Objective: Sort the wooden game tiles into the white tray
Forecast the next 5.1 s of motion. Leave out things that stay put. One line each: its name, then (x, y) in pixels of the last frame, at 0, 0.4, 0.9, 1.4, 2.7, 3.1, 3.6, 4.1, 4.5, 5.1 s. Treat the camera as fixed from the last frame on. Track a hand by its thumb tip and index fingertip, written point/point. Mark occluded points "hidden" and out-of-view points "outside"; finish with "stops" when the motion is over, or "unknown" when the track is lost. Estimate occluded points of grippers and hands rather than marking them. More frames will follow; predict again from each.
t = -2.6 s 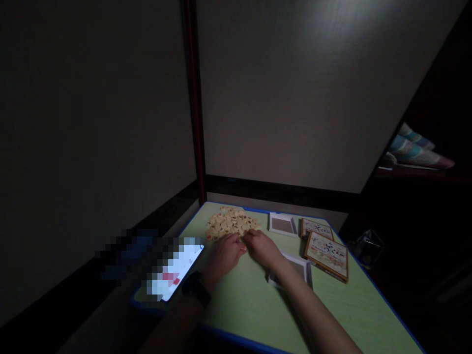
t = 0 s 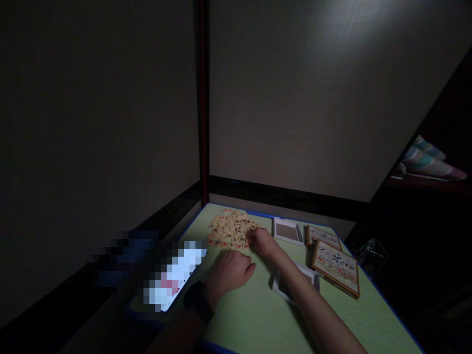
round wooden game tile: hidden hidden hidden hidden hidden hidden hidden (250, 231) (247, 235) (237, 232)
left hand: (254, 265)/(248, 272) (254, 265)/(246, 272) (254, 265)/(247, 272) (253, 265)/(247, 271) (253, 265)/(248, 269) (253, 265)/(248, 268) (252, 264)/(248, 268) (250, 239)/(246, 230) (246, 239)/(247, 234) (233, 238)/(238, 232)
right hand: (254, 243)/(250, 248) (262, 233)/(257, 235) (256, 237)/(251, 239) (261, 246)/(252, 248) (249, 236)/(245, 232) (248, 234)/(243, 234) (249, 235)/(244, 231) (249, 225)/(250, 221) (249, 233)/(249, 225) (251, 231)/(247, 235)

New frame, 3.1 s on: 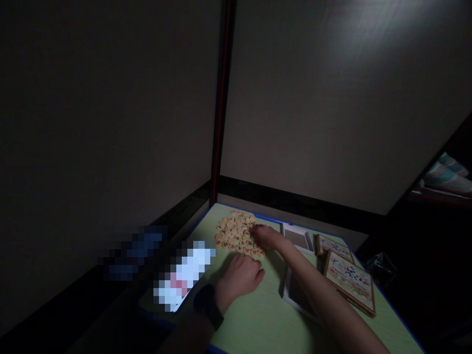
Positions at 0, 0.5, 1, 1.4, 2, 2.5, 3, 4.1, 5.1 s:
round wooden game tile: hidden hidden (262, 236) (258, 240) (247, 236) hidden hidden (252, 244) hidden
left hand: (262, 271)/(256, 274) (262, 270)/(257, 273) (261, 245)/(257, 234) (257, 244)/(258, 238) (243, 241)/(248, 236) (243, 248)/(248, 242) (243, 247)/(248, 242) (248, 249)/(252, 242) (255, 259)/(256, 262)
right hand: (256, 238)/(251, 238) (258, 239)/(252, 235) (262, 230)/(261, 225) (262, 239)/(260, 230) (260, 236)/(255, 239) (256, 238)/(252, 242) (262, 238)/(257, 234) (256, 235)/(253, 242) (266, 245)/(260, 247)

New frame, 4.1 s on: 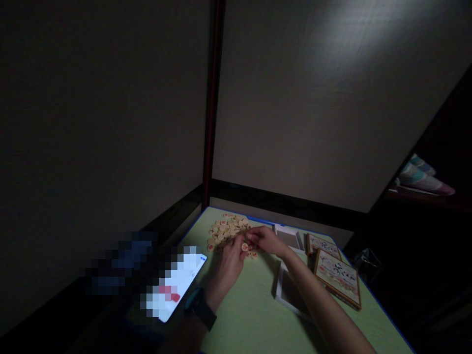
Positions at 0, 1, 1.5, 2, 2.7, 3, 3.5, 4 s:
left hand: (241, 252)/(245, 245) (248, 262)/(249, 264) (252, 266)/(251, 270) (255, 277)/(251, 281) (255, 277)/(251, 281) (255, 276)/(251, 280) (254, 277)/(251, 280) (256, 281)/(251, 281)
right hand: (248, 238)/(246, 244) (259, 246)/(253, 249) (262, 239)/(256, 242) unknown

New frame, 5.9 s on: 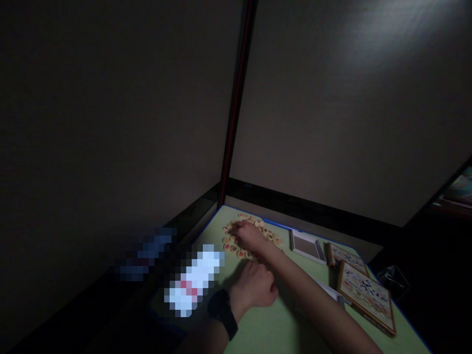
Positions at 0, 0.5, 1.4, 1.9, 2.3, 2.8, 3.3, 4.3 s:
left hand: (273, 288)/(267, 285) (274, 287)/(267, 284) (273, 256)/(280, 247) (240, 234)/(243, 231) (237, 241)/(242, 243) (234, 238)/(236, 243) (230, 246)/(234, 246) (224, 236)/(225, 238)

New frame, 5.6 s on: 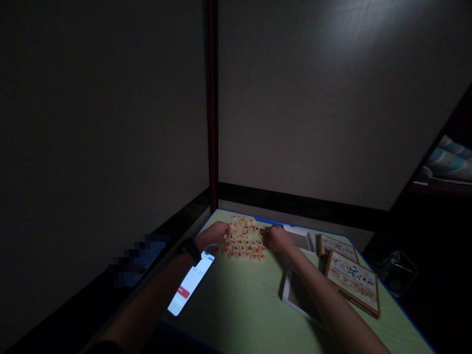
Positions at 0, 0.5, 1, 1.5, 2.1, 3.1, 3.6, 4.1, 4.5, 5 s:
left hand: (221, 238)/(227, 239) (220, 238)/(225, 240) (218, 238)/(225, 239) (213, 249)/(218, 246) (214, 246)/(219, 244) (300, 315)/(295, 310) (300, 308)/(295, 307) stops

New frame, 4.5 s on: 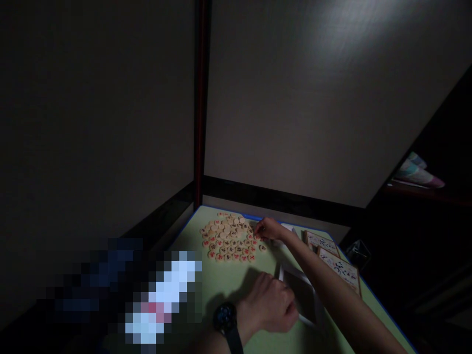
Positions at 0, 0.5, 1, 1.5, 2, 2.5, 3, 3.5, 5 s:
left hand: (292, 309)/(285, 307) (293, 310)/(286, 308) (293, 309)/(285, 306) (287, 293)/(284, 295) (258, 239)/(256, 230) (256, 238)/(259, 233) (201, 246)/(201, 253) (203, 246)/(204, 252) (271, 297)/(265, 293)
right hand: (260, 236)/(253, 237) (257, 232)/(251, 235) (240, 234)/(235, 234) (241, 230)/(237, 231) (260, 236)/(254, 231) (271, 237)/(265, 233) (269, 242)/(264, 233) (267, 242)/(266, 239) unknown

